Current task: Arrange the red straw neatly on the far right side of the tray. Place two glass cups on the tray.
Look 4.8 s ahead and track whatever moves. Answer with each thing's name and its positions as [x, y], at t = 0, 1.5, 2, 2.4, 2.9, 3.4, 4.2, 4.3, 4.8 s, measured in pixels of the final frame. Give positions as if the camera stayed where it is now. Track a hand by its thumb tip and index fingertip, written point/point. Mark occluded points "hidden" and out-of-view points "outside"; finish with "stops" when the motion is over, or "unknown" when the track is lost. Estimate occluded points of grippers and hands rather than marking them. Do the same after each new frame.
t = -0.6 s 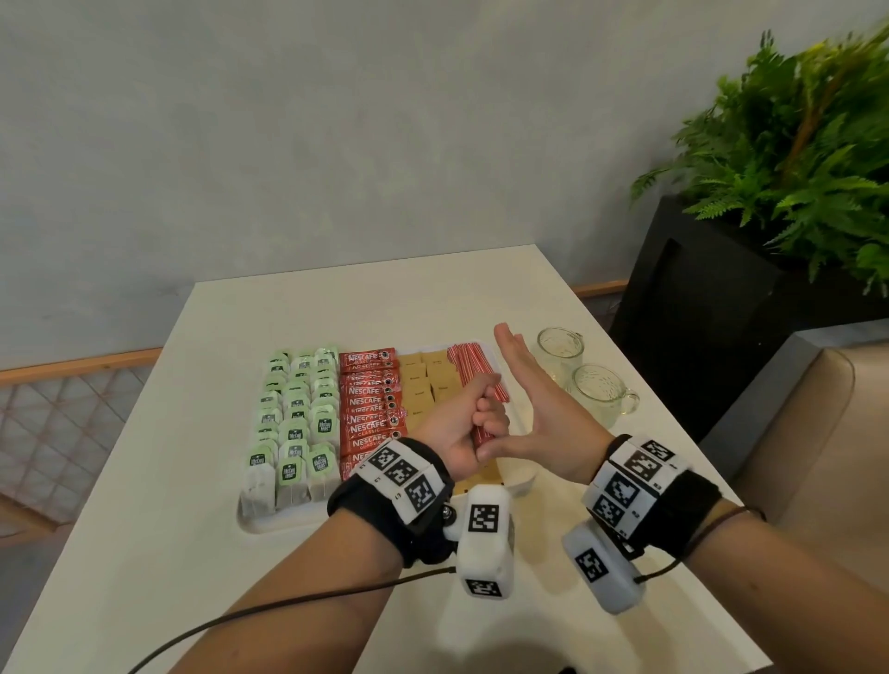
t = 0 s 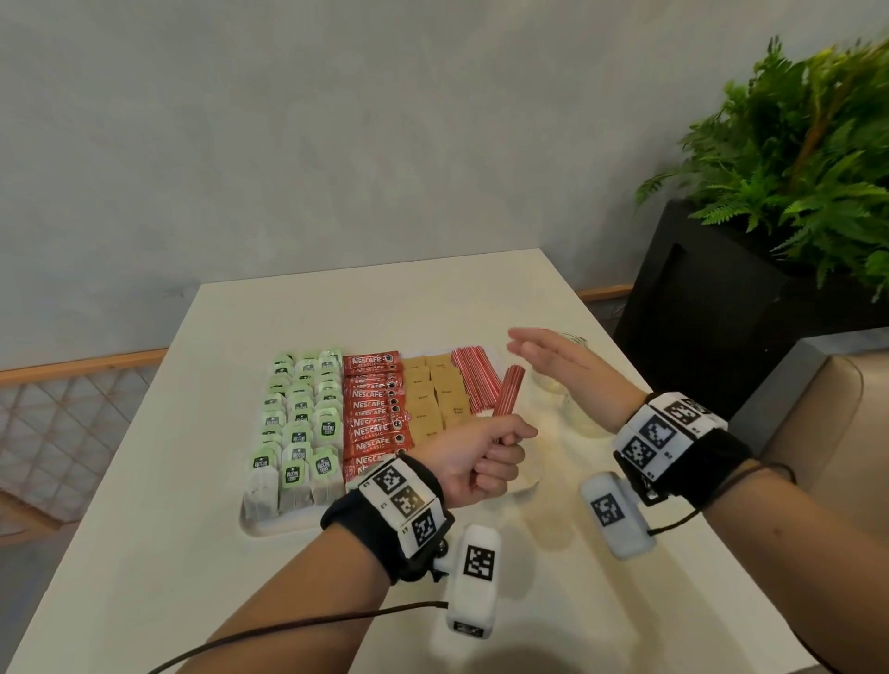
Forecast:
bundle of red striped straws: [504, 406] [461, 348] [481, 395] [492, 402] [497, 404] [507, 402] stops
left hand: [535, 435]/[501, 437] [529, 399]/[524, 417] [489, 405]/[475, 369] [500, 434]/[500, 402] [512, 456]/[489, 393] [521, 466]/[496, 397] [520, 472]/[493, 399] [514, 468]/[486, 394] [416, 504]/[349, 394]
right hand: [514, 351]/[494, 343] [481, 363]/[488, 380] [499, 398]/[508, 414] [497, 400]/[510, 413] [508, 469]/[502, 405] [510, 466]/[506, 406] [516, 476]/[507, 406] [513, 468]/[505, 398] [437, 512]/[486, 385]

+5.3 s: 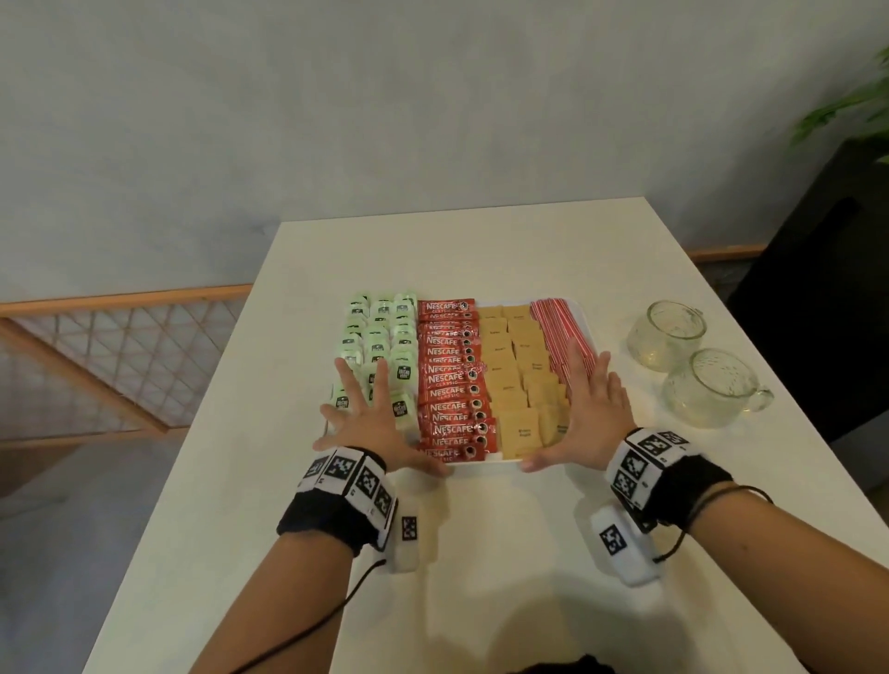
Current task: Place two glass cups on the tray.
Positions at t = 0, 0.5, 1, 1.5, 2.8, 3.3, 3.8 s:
white tray of tea bags and sachets: [463, 377] [463, 346] stops
glass cup with handle: [711, 388] [711, 388] [711, 388] [684, 428] [572, 306] [638, 335] [650, 353]
glass cup with handle: [667, 335] [667, 335] [667, 335] [667, 335] [627, 285] stops
left hand: [450, 475]/[382, 359] [451, 424]/[378, 327] [621, 428]/[583, 353] [713, 464]/[670, 383] [617, 306]/[555, 279] [664, 310]/[612, 293] [679, 381]/[627, 335]
right hand: [516, 465]/[579, 337] [510, 427]/[571, 308] [693, 409]/[737, 323] [718, 404]/[735, 381] [618, 281]/[649, 242] [660, 309]/[640, 325] [668, 325]/[652, 326]

